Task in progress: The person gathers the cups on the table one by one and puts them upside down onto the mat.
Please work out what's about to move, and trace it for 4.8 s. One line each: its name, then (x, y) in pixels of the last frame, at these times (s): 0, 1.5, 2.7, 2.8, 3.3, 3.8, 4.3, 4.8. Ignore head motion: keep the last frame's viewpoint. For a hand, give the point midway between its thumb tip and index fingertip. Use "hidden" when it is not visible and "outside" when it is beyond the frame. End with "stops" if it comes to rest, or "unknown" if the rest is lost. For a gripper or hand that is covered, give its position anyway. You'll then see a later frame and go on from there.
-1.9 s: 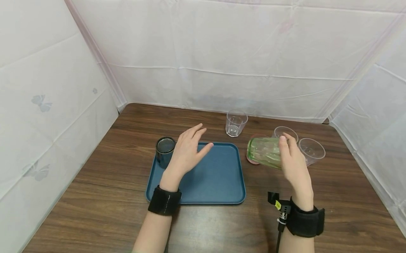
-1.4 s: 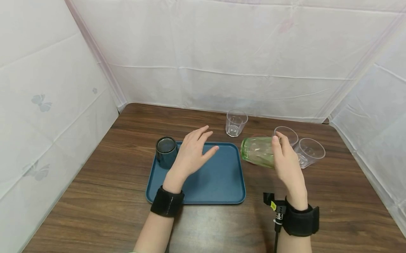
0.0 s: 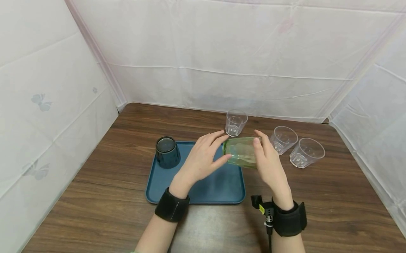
green translucent cup: (242, 152) (235, 153) (232, 153) (232, 153) (230, 153) (229, 153) stops
right hand: (252, 134) (245, 135) (241, 135) (241, 135) stops

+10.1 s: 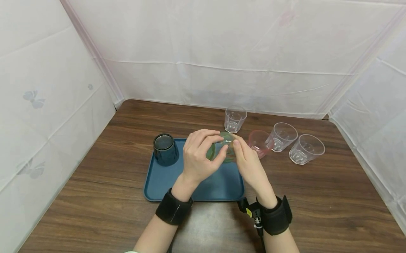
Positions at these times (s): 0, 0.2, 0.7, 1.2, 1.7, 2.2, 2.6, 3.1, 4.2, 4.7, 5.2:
green translucent cup: (221, 147) (221, 147) (221, 147) (220, 148) (217, 148) (215, 150) (212, 151) (208, 155) (200, 162) stops
left hand: (219, 142) (219, 143) (220, 143) (220, 144) (218, 143) (216, 143) (212, 143) (211, 148) (207, 154) stops
right hand: (227, 137) (226, 138) (225, 139) (227, 138) (232, 137) (239, 137) (244, 137) (251, 137) stops

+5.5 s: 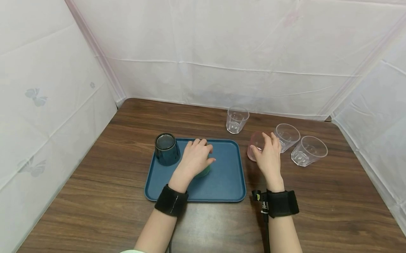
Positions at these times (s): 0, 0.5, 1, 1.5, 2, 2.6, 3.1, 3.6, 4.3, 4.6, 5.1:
green translucent cup: (200, 163) (200, 161) (199, 158) hidden hidden hidden (193, 152) stops
left hand: (209, 158) (208, 156) (207, 153) (207, 152) (203, 148) (202, 143) (201, 142) stops

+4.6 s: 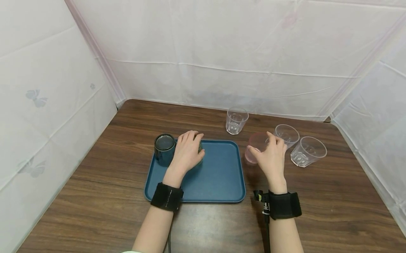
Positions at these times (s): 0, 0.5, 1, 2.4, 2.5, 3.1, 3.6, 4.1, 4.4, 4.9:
pink translucent cup: (257, 148) (256, 146) (256, 145) (252, 144) (252, 144) (251, 143) (250, 142) (248, 141) (247, 141) (245, 141)
left hand: (198, 142) (199, 141) (198, 140) (202, 137) (203, 137) (204, 136) (205, 136) (209, 136) unknown
right hand: (254, 140) (254, 139) (252, 138) (254, 135) (255, 134) (258, 133) (259, 132) (259, 132) (258, 132) (255, 133)

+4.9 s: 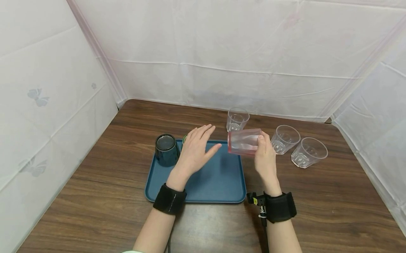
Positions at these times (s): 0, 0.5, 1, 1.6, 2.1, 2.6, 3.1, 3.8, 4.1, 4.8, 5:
pink translucent cup: (246, 142) (241, 142) (238, 143) (238, 142) (238, 143) (237, 144) (235, 145) (234, 145) stops
right hand: (256, 133) (251, 134) (248, 135) (249, 136) (250, 141) (249, 137) (245, 137) (244, 140) (243, 140) (242, 136) (241, 137)

